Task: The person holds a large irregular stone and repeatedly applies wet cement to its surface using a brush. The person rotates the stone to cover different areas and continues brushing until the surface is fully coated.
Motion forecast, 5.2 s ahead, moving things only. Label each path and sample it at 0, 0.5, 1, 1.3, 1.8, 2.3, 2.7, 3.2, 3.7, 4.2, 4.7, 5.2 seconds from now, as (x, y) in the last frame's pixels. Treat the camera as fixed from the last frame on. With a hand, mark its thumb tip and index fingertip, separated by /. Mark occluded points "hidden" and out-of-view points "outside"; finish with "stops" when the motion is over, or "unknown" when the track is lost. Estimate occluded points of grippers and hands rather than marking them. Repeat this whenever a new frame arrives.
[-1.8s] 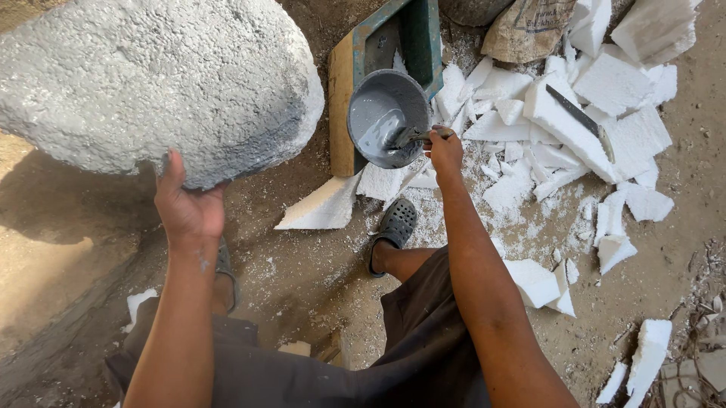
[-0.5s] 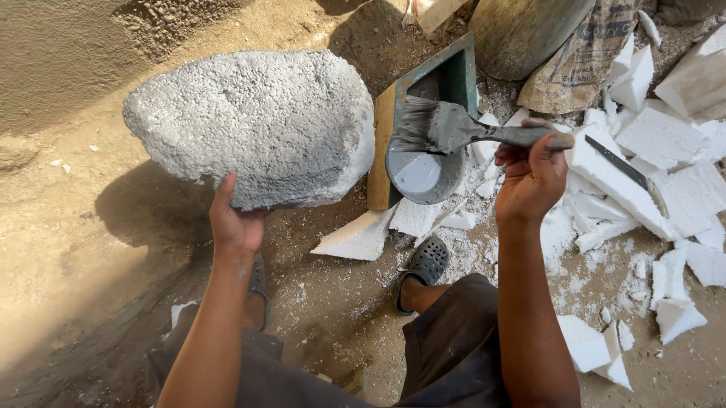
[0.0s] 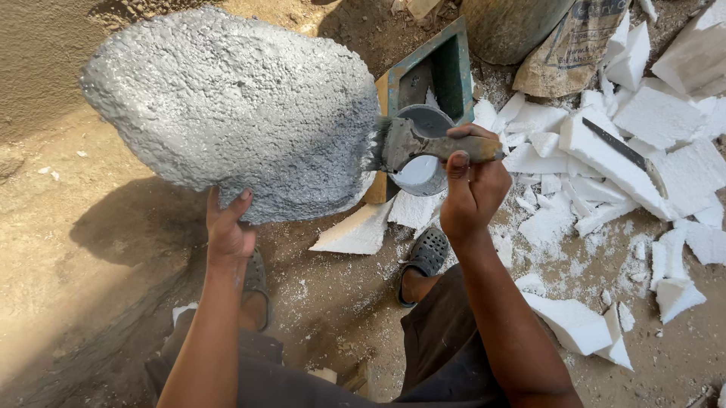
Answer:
large grey cement-coated stone: (236, 113) (241, 111) (235, 109) (230, 109) (220, 110) (213, 109) (222, 114) (225, 114) (223, 115) (233, 120) (247, 123) (253, 126)
wide paintbrush: (429, 146) (432, 151) (429, 152) (429, 153) (427, 149) (428, 155) (435, 164) (414, 169) (394, 180) (401, 176) (398, 179) (390, 183)
left hand: (249, 196)/(219, 186) (260, 204)/(239, 176) (260, 204)/(240, 176) (255, 205)/(233, 177) (242, 210)/(221, 174) (240, 209)/(217, 177) (229, 197)/(209, 184) (230, 197)/(214, 180) (234, 193)/(215, 175) (236, 184)/(233, 170) (248, 180)/(250, 168) (244, 183)/(250, 172)
right hand: (459, 152)/(451, 140) (443, 168)/(447, 157) (443, 166)/(447, 155) (456, 166)/(458, 153) (461, 158)/(463, 143) (460, 159)/(461, 146) (480, 177)/(473, 155) (453, 191)/(447, 168) (423, 195)/(423, 181) (421, 198)/(429, 179) (417, 202)/(425, 180) (414, 214)/(430, 183)

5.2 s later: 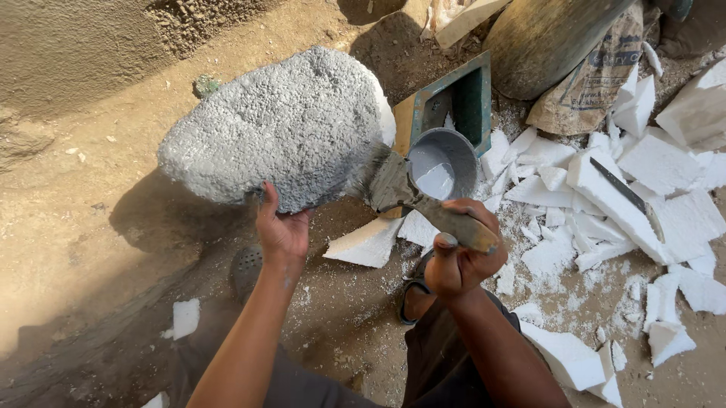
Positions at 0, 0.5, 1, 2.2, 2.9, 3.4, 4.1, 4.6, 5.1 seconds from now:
large grey cement-coated stone: (279, 130) (275, 127) (280, 124) (289, 123) (283, 119) (294, 123) (282, 118) (281, 115) (238, 117)
wide paintbrush: (417, 199) (422, 194) (499, 151) (432, 185) (481, 170) (510, 138) (489, 147) (487, 148) (459, 177)
left hand: (265, 185)/(269, 174) (264, 183)/(265, 173) (269, 184)/(267, 172) (275, 193)/(272, 176) (265, 190)/(266, 169) (248, 182)/(264, 166) (292, 187)/(273, 169) (294, 190)/(278, 175) (243, 189)/(235, 166)
right hand: (439, 231)/(455, 203) (439, 222)/(447, 198) (542, 197)/(547, 178) (459, 222)/(468, 195) (519, 221)/(533, 199) (526, 157)/(528, 146) (506, 151)/(508, 139) (504, 151)/(506, 139) (469, 170)/(473, 163)

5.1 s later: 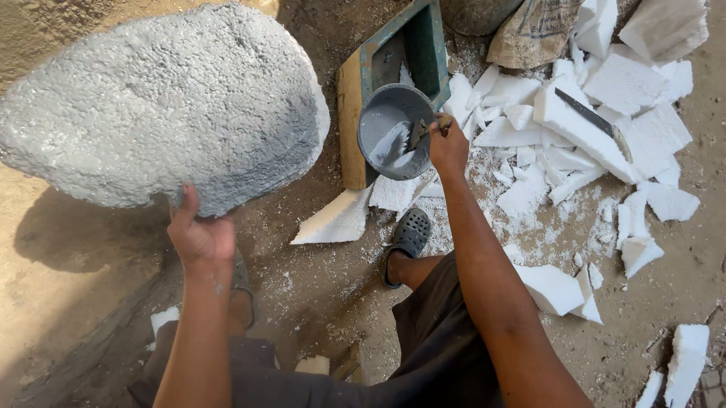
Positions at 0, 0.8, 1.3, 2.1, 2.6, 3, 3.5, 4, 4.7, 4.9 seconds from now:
large grey cement-coated stone: (165, 109) (165, 108) (180, 107) (183, 111) (184, 110) (205, 108) (206, 114) (201, 117) (201, 115) (209, 113)
wide paintbrush: (424, 131) (437, 131) (461, 143) (473, 148) (476, 138) (485, 112) (438, 121) (436, 128) (415, 140) (399, 150)
left hand: (191, 189)/(178, 163) (190, 186)/(177, 165) (191, 185)/(178, 164) (186, 183)/(175, 167) (190, 184)/(181, 164) (188, 181)/(195, 162) (177, 189)/(188, 164) (177, 189)/(186, 165) (184, 184)/(192, 164) (188, 181)/(199, 163)
right hand: (434, 123)/(437, 114) (459, 128)/(455, 120) (481, 142)/(477, 133) (501, 148)/(495, 140) (507, 145)/(500, 135) (525, 121)/(514, 114) (506, 114)/(478, 106) (503, 137)/(482, 121) (483, 157)/(467, 132) (477, 165)/(466, 138)

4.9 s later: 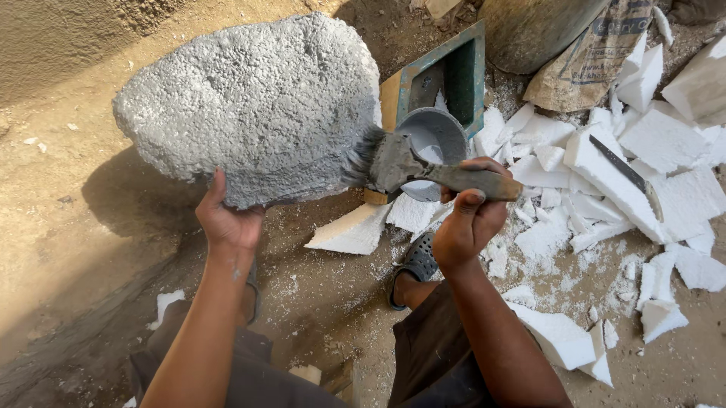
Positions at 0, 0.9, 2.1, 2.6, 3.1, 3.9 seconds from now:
large grey cement-coated stone: (250, 111) (263, 114) (232, 114) (245, 114) (245, 112) (250, 108)
wide paintbrush: (427, 171) (390, 179) (346, 186) (363, 168) (334, 204) (414, 185)
left hand: (218, 171)/(231, 156) (243, 165)/(257, 156) (233, 157)/(240, 153) (237, 163)/(250, 157) (233, 164)/(242, 160) (252, 170)/(245, 165)
right hand: (504, 197)/(495, 169) (430, 216)/(439, 191) (370, 223)/(380, 202) (390, 195)/(400, 175) (363, 229)/(371, 209) (426, 218)/(443, 190)

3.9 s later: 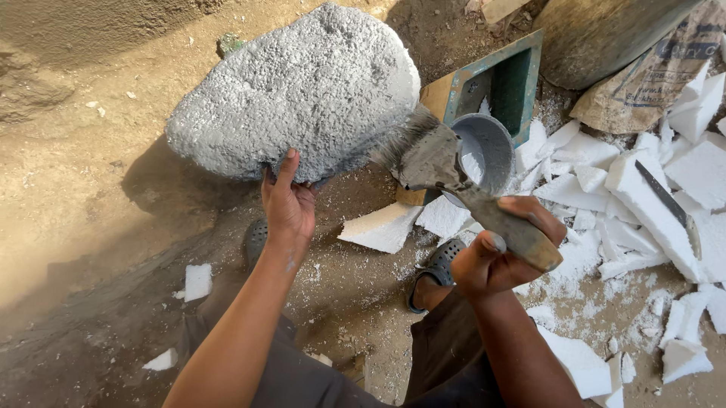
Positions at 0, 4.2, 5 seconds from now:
large grey cement-coated stone: (297, 95) (305, 69) (319, 79)
wide paintbrush: (463, 190) (524, 121) (518, 135)
left hand: (293, 156)/(284, 151) (292, 121)/(304, 116) (273, 145)/(284, 136)
right hand: (474, 226)/(491, 199) (554, 121)/(519, 120) (564, 169)/(542, 152)

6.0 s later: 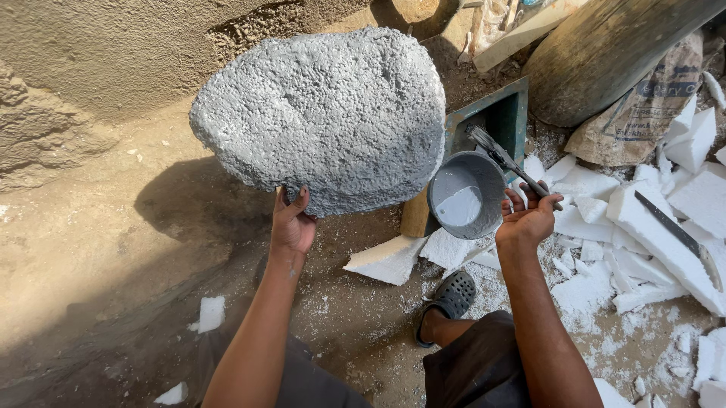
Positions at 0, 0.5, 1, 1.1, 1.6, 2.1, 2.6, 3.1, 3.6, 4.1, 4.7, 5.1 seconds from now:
large grey cement-coated stone: (320, 121) (330, 121) (337, 120) (339, 119) (383, 142) (400, 151) (409, 151) (409, 149) (413, 146) (414, 145) (421, 150) (411, 144)
wide paintbrush: (515, 169) (518, 166) (526, 164) (547, 160) (430, 148) (505, 139) (450, 146) (470, 142) (411, 165) (399, 175) (420, 168) (413, 176)
left hand: (308, 194)/(297, 182) (313, 191)/(304, 180) (319, 190)/(310, 180) (324, 189)/(314, 179) (365, 215)/(354, 185) (379, 220)/(370, 191) (379, 222)/(370, 193) (378, 218)/(370, 192) (388, 220)/(379, 195) (390, 217)/(382, 198) (392, 220)/(385, 198) (387, 217)/(379, 195)
right hand: (562, 197)/(540, 184) (565, 195)/(542, 182) (576, 193)/(555, 178) (594, 195)/(578, 178) (449, 194)/(463, 171) (511, 208)/(535, 171) (470, 192)/(485, 165) (482, 195)/(498, 164) (439, 204)/(450, 180) (431, 212)/(444, 188) (439, 208)/(451, 183) (447, 216)/(456, 189)

